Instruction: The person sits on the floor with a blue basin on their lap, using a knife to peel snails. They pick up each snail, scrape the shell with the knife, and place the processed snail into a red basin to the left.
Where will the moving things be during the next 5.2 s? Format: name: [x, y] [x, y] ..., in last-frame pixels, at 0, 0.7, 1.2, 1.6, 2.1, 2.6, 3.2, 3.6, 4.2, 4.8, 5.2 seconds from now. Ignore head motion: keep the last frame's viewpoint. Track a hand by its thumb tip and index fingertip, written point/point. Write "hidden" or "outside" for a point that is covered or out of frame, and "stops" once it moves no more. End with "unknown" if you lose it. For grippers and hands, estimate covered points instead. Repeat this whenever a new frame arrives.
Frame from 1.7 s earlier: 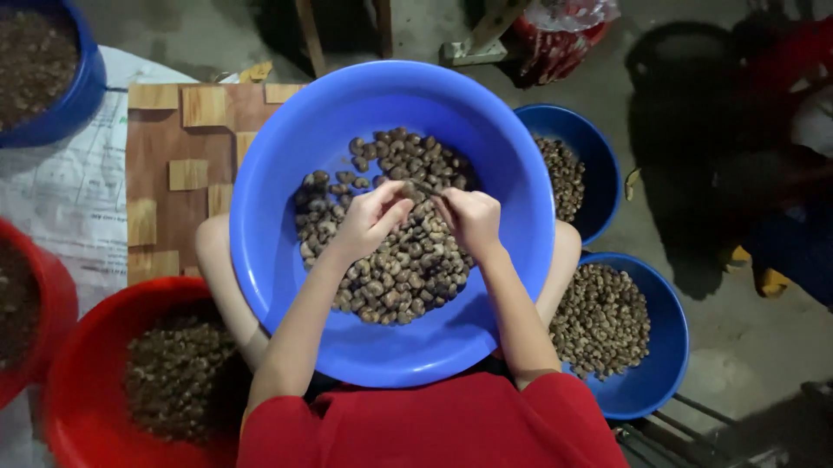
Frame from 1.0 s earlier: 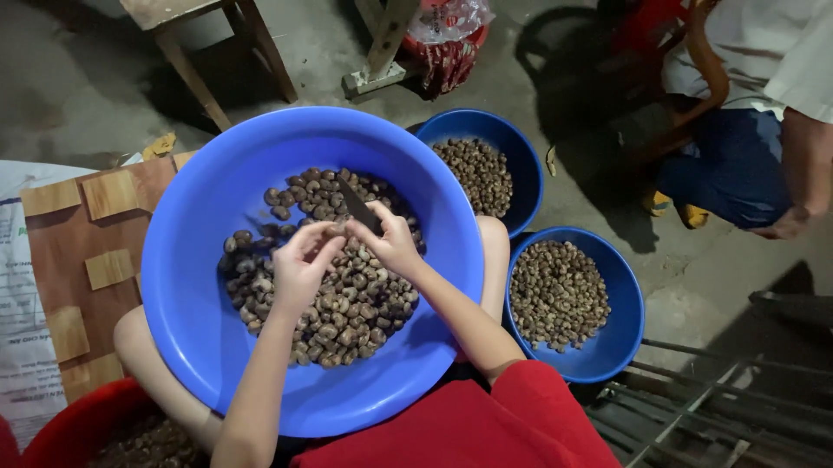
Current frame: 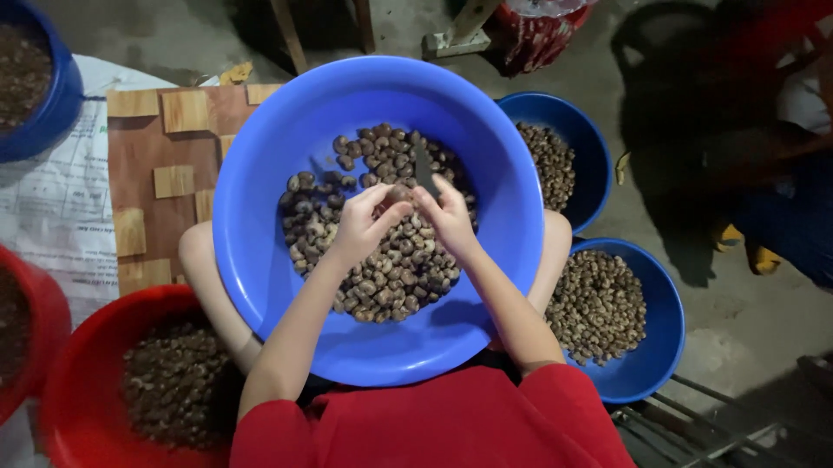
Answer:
small dark knife: [424, 173] [434, 176] [585, 162] [544, 147] [517, 146] [411, 184] [435, 171] [432, 164] [414, 190] [421, 187] [428, 179]
brown snail-like nut: hidden hidden hidden hidden hidden [400, 202] [417, 191] [406, 181] [395, 180] [406, 205] [414, 194]
left hand: [406, 203]/[406, 192] [413, 211]/[401, 198] [405, 211]/[387, 183] [448, 290]/[464, 262] [425, 255]/[427, 262] [406, 216]/[409, 204] [410, 199]/[413, 192] [402, 191]/[409, 189] [394, 190]/[399, 192] [407, 210]/[400, 208] [408, 205]/[405, 189]
right hand: [417, 191]/[413, 190] [416, 197]/[428, 186] [563, 152]/[589, 148] [526, 146]/[530, 148] [502, 151]/[506, 155] [396, 204]/[404, 192] [418, 190]/[422, 190] [434, 180]/[431, 181] [425, 197]/[431, 201] [407, 205]/[416, 206] [414, 199]/[420, 204]

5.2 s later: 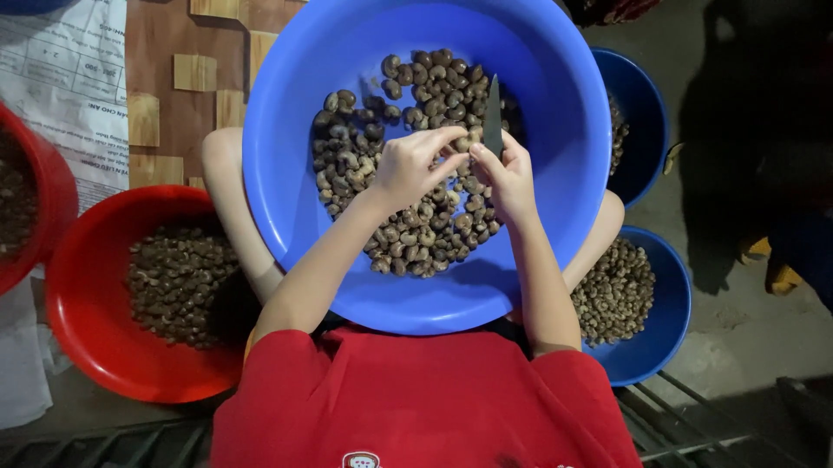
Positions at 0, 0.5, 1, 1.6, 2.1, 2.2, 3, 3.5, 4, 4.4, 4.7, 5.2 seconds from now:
small dark knife: [493, 124] [476, 128] [488, 120] [494, 114] [676, 141] [663, 140] [491, 124] [468, 136] [497, 117] [508, 134] [489, 138] [483, 141]
brown snail-like nut: [472, 138] [444, 120] [464, 138] [453, 132] [643, 101] [625, 110] hidden hidden hidden hidden hidden hidden
brown snail-like nut: hidden hidden hidden hidden hidden hidden [460, 140] [445, 117] [477, 145] [481, 152] [455, 120] [453, 133]
left hand: [463, 149]/[464, 130] [441, 129]/[440, 117] [457, 148]/[466, 137] [448, 143]/[450, 126] [366, 170]/[358, 160] [366, 165]/[364, 166] [452, 148]/[460, 134] [442, 128]/[440, 102] [466, 150]/[478, 134] [460, 151]/[477, 160] [441, 128]/[451, 120] [449, 137]/[451, 126]
right hand: [472, 143]/[477, 150] [481, 141]/[493, 154] [484, 143]/[475, 145] [499, 131]/[504, 146] [656, 127]/[690, 115] [642, 129]/[672, 114] [471, 142]/[475, 147] [481, 146]/[488, 158] [504, 139]/[489, 151] [482, 152]/[480, 145] [489, 146]/[493, 158] [490, 146]/[498, 163]

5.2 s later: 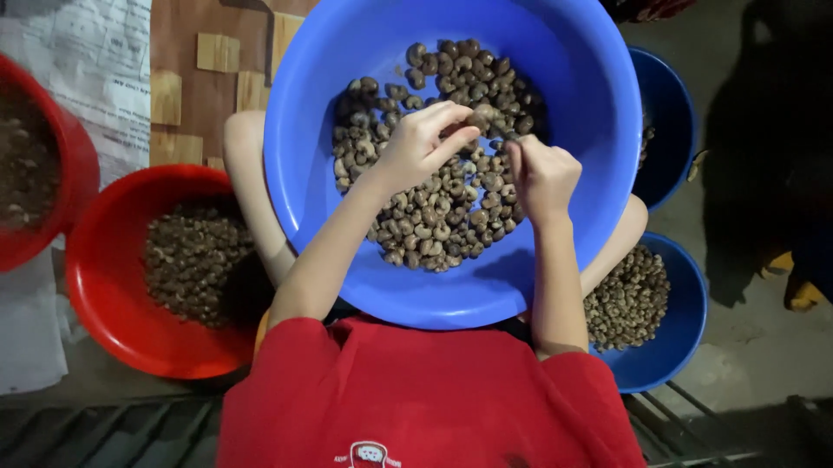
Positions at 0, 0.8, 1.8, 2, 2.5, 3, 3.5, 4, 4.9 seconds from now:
small dark knife: [505, 134] [523, 116] [487, 126] [509, 115] [525, 121] [501, 129] [526, 114] [713, 85] [573, 78]
brown snail-like nut: [476, 124] [490, 136] [464, 105] [482, 118] [477, 125] [471, 122] [499, 140] hidden hidden
left hand: [472, 128]/[474, 116] [483, 150]/[491, 127] [459, 114]/[463, 89] [469, 126]/[473, 105] [478, 137]/[474, 124] [468, 135]/[462, 130] [490, 165]/[489, 148] [426, 146]/[441, 139] [441, 157]/[440, 152]
right hand: [512, 139]/[518, 157] [499, 140]/[503, 142] [497, 142]/[503, 153] [509, 133]/[516, 155] [517, 140]/[507, 157] [507, 138]/[516, 153] [494, 147]/[499, 130] [686, 72]/[757, 74] [557, 90]/[565, 89]

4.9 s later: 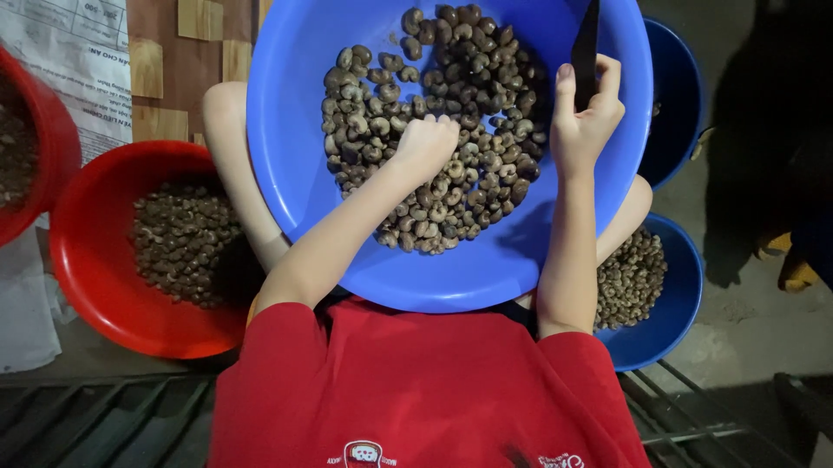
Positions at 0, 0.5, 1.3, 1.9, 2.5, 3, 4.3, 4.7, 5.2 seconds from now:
small dark knife: [586, 55] [563, 57] [502, 77] [532, 80] [498, 91] [498, 98] [489, 90] [510, 77] [507, 100]
brown snail-like nut: hidden hidden [484, 106] [496, 103] [478, 79] [478, 78] [463, 79] [485, 113] [474, 79]
left hand: [442, 138]/[441, 132] [445, 145]/[449, 134] [479, 102]/[482, 91] [489, 113]/[495, 97] [473, 91]/[482, 81] [472, 93]/[477, 79] [463, 92]/[461, 68] [486, 131]/[495, 104] [473, 98]/[477, 91]
right hand: [568, 68]/[577, 67] [549, 72]/[555, 70] [497, 103]/[491, 109] [509, 93]/[510, 106] [507, 102]/[514, 119] [503, 107]/[512, 120] [510, 103]/[513, 117] [498, 111]/[486, 103] [509, 110]/[509, 103]

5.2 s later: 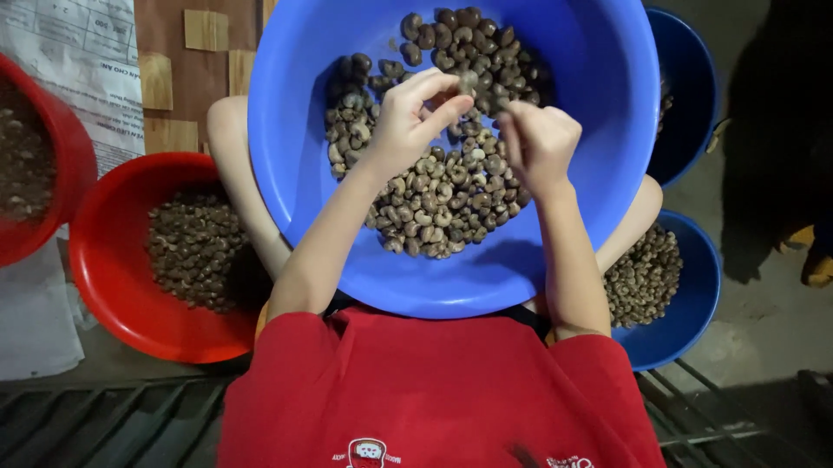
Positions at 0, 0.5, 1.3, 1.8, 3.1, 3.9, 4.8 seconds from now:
small dark knife: [502, 104] [541, 90] [742, 84] [699, 76] [491, 85] [513, 96] [536, 83]
brown snail-like nut: [467, 85] [501, 115] hidden hidden hidden hidden hidden
brown snail-like nut: hidden hidden hidden hidden [459, 75] [474, 72] [507, 111]
left hand: [467, 104]/[470, 96] [488, 137]/[488, 102] [478, 173]/[487, 166] [529, 160]/[529, 152] [457, 84]/[464, 67] [468, 87]/[472, 67] [494, 112]/[505, 120]
right hand: [504, 114]/[504, 107] [501, 110]/[518, 96] [729, 69]/[741, 60] [692, 52]/[736, 29] [509, 111]/[512, 107] [526, 106]/[528, 115] [517, 99]/[515, 110]

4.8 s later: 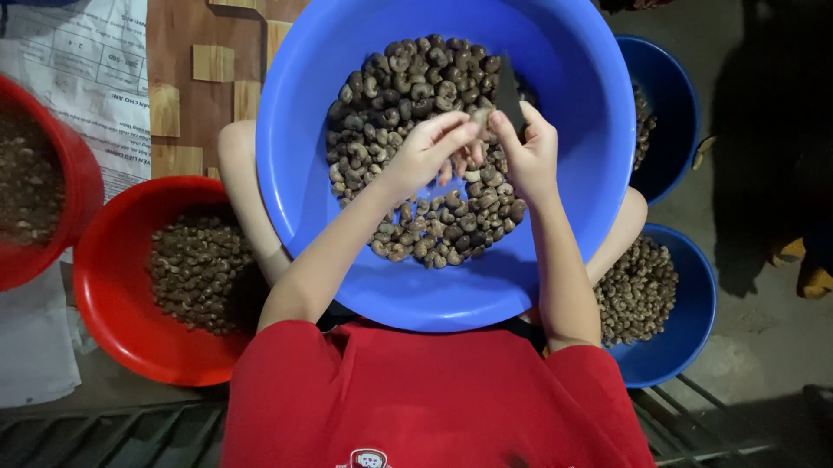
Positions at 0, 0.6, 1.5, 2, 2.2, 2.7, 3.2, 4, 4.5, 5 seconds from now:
small dark knife: [509, 96] [508, 98] [496, 108] [516, 104] [697, 111] [569, 88] [501, 96] [495, 100] [495, 105] [478, 112]
brown snail-like nut: [483, 122] [470, 119] [464, 113] [485, 129] hidden hidden hidden hidden hidden hidden
brown snail-like nut: hidden hidden hidden hidden hidden hidden [466, 99] [462, 104] [469, 122] [446, 98]
left hand: [470, 123]/[482, 130] [466, 127]/[466, 124] [464, 128]/[460, 114] [475, 135]/[473, 118] [434, 119]/[442, 104] [429, 150]/[437, 141] [456, 109]/[464, 100] [460, 118]/[463, 103] [466, 134]/[474, 116] [443, 110]/[443, 90]
right hand: [492, 111]/[492, 121] [509, 114]/[508, 143] [507, 123]/[504, 131] [484, 132]/[491, 120] [681, 95]/[713, 78] [545, 91]/[572, 84] [510, 115]/[509, 109] [504, 118]/[507, 122] [474, 132]/[482, 123] [484, 128]/[499, 144]

